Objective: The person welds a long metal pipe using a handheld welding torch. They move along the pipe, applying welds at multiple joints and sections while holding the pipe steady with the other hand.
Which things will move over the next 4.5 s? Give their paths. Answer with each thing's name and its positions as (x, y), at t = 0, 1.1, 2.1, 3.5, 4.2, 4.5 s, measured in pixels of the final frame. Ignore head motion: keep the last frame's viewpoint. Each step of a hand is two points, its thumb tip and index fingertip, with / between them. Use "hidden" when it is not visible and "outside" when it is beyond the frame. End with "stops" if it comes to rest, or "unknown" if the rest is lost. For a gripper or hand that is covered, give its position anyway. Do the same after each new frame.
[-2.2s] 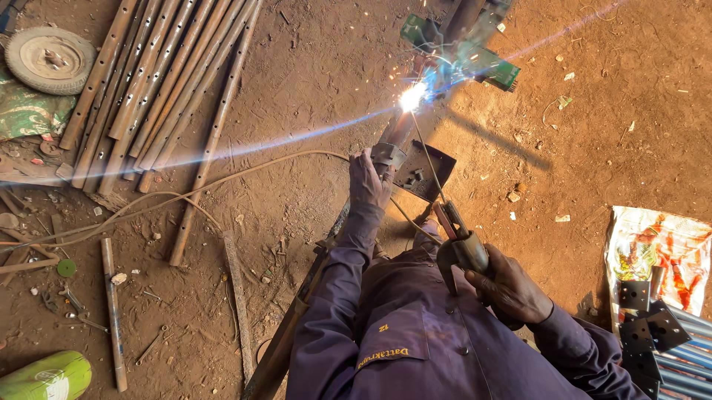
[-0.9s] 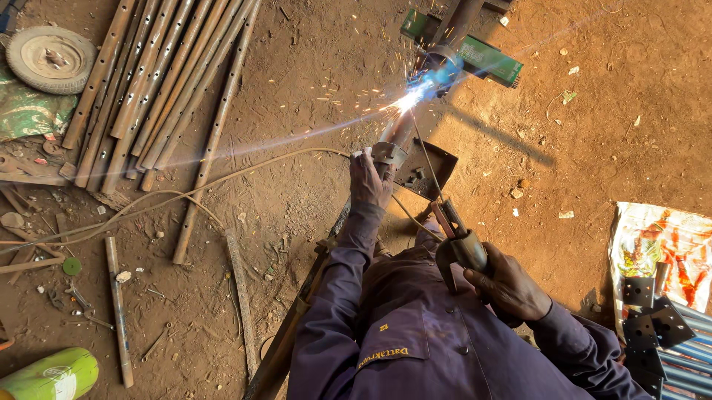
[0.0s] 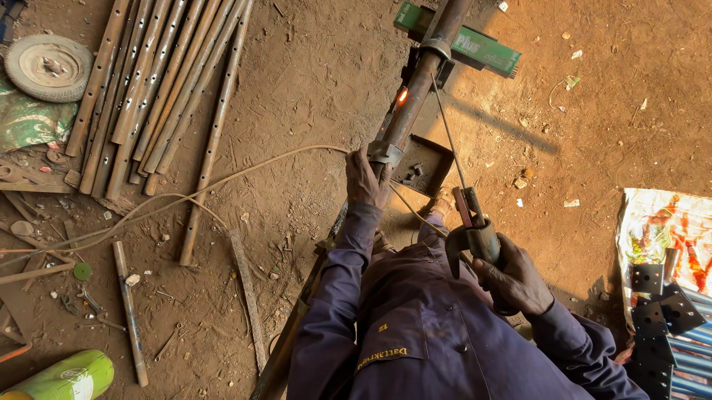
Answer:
welding electrode holder with rod: (476, 233) (509, 196) (542, 173) (506, 248) (503, 252) (502, 252)
left hand: (390, 163)/(364, 145) (390, 161)/(363, 140) (338, 263)/(302, 257) (337, 258)/(313, 236) stops
right hand: (474, 262)/(479, 252) (519, 221)/(513, 192) (568, 209)/(533, 158) (525, 289)/(503, 230) stops

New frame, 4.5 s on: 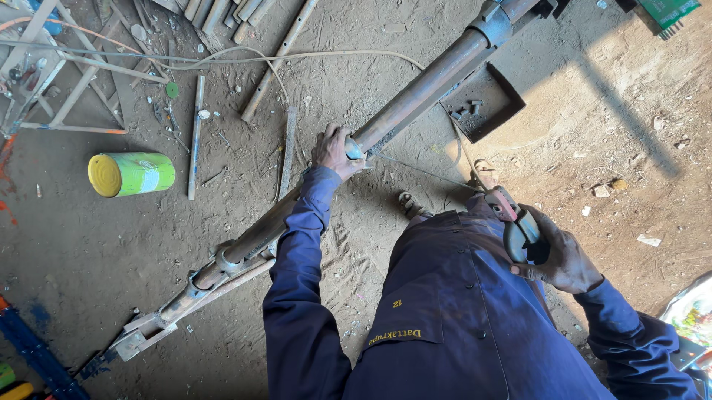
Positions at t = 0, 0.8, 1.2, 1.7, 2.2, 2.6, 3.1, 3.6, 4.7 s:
welding electrode holder with rod: (517, 226) (511, 222) (512, 210) (506, 225) (520, 225) (519, 228) stops
right hand: (512, 272)/(525, 206) (508, 265)/(516, 206) (516, 242)/(516, 202) (505, 264)/(514, 193) (508, 270)/(526, 204) (509, 273)/(528, 208) (509, 273)/(525, 206) stops

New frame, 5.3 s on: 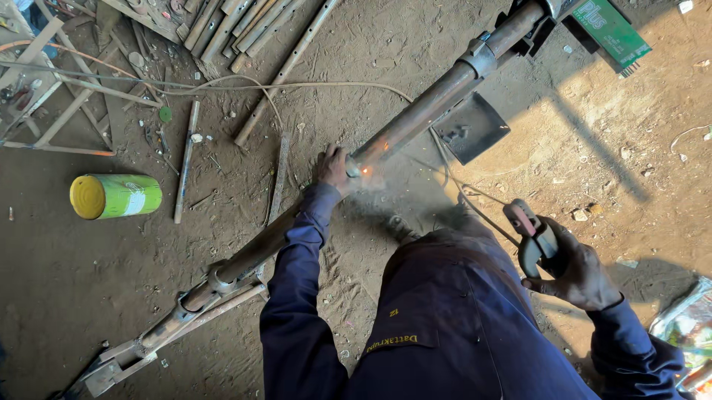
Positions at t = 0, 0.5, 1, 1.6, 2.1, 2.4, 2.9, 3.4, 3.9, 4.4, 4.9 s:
welding electrode holder with rod: (535, 238) (535, 233) (527, 246) (502, 227) (488, 233) (484, 237) (482, 235) stops
left hand: (357, 173)/(348, 152) (364, 179)/(350, 155) (340, 190)/(320, 157) (288, 233)/(269, 214) (288, 233)/(262, 213) stops
right hand: (523, 285)/(541, 219) (519, 280)/(541, 217) (508, 290)/(538, 229) (496, 276)/(514, 207) (482, 277)/(498, 211) (481, 280)/(495, 214) (477, 277)/(490, 213) stops

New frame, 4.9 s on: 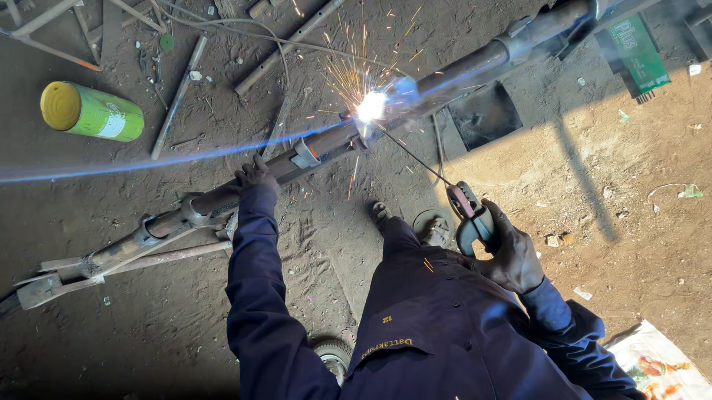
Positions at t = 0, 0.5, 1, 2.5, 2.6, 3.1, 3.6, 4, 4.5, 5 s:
welding electrode holder with rod: (473, 219) (472, 220) (474, 218) (518, 183) (531, 167) (565, 54) (513, 27) (487, 37) (484, 41) (482, 48)
left hand: (274, 178)/(255, 153) (273, 183)/(254, 156) (275, 183)/(254, 156) (280, 186)/(262, 162) (283, 189)/(265, 166) (285, 201)/(267, 181) (270, 216)/(243, 205) (270, 224)/(242, 212) stops
right hand: (460, 262)/(488, 200) (460, 262)/(486, 201) (462, 260)/(489, 200) (495, 228)/(531, 162) (505, 219)/(548, 144) (565, 128)/(570, 32) (548, 57)/(504, 19) (515, 55)/(480, 43) (515, 55)/(477, 50) (515, 63)/(478, 56)

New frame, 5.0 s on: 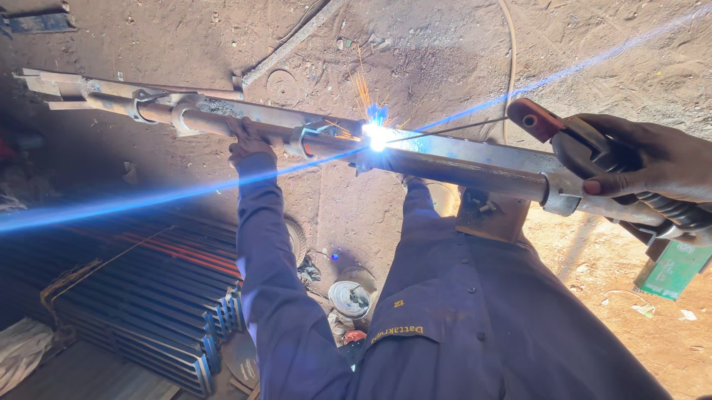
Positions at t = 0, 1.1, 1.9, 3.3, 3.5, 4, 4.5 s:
welding electrode holder with rod: (573, 139) (567, 144) (592, 268) (492, 329) (493, 324) (500, 312) (483, 278)
small metal bolt: hidden hidden hidden (501, 187) (502, 183) (459, 210) (417, 178)
left hand: (265, 143)/(244, 118) (267, 141)/(245, 116) (290, 130)/(271, 98) (478, 192)/(484, 184) (493, 190)/(498, 182) (461, 211)/(462, 206) (332, 121)/(331, 113)
right hand: (580, 194)/(566, 135) (577, 196)/(558, 132) (527, 288)/(595, 265) (483, 321)/(489, 319) (479, 316)/(484, 312) (482, 301)/(487, 309) (473, 273)/(477, 271)

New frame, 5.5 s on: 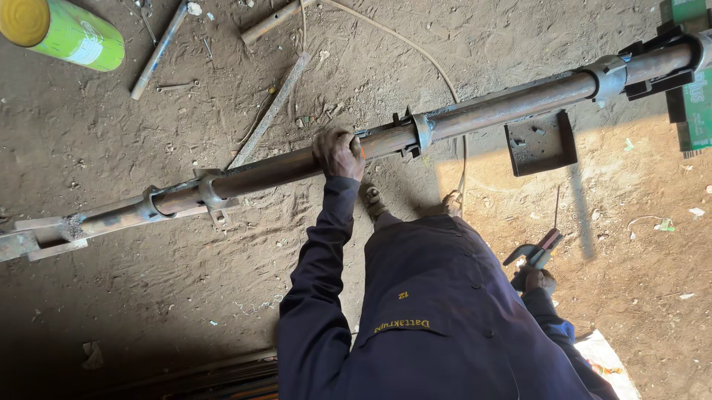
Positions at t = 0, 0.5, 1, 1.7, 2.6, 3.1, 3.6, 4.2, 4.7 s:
welding electrode holder with rod: (537, 256) (537, 263) (552, 275) (641, 195) (537, 134) (524, 133) (516, 134) (511, 136) (518, 142)
left hand: (355, 141)/(353, 141) (358, 140)/(357, 141) (374, 134)/(361, 137) (342, 134)/(337, 138) (292, 171)/(264, 168) (291, 175)/(265, 172) (292, 175)/(265, 172) (292, 177)/(267, 173) (282, 174)/(262, 168)
right hand: (520, 254)/(525, 255) (519, 264)/(526, 262) (538, 268)/(546, 264) (625, 223)/(627, 206) (551, 186)/(559, 104) (540, 190)/(530, 103) (536, 191)/(521, 107) (525, 189)/(538, 116) (543, 191)/(521, 110)

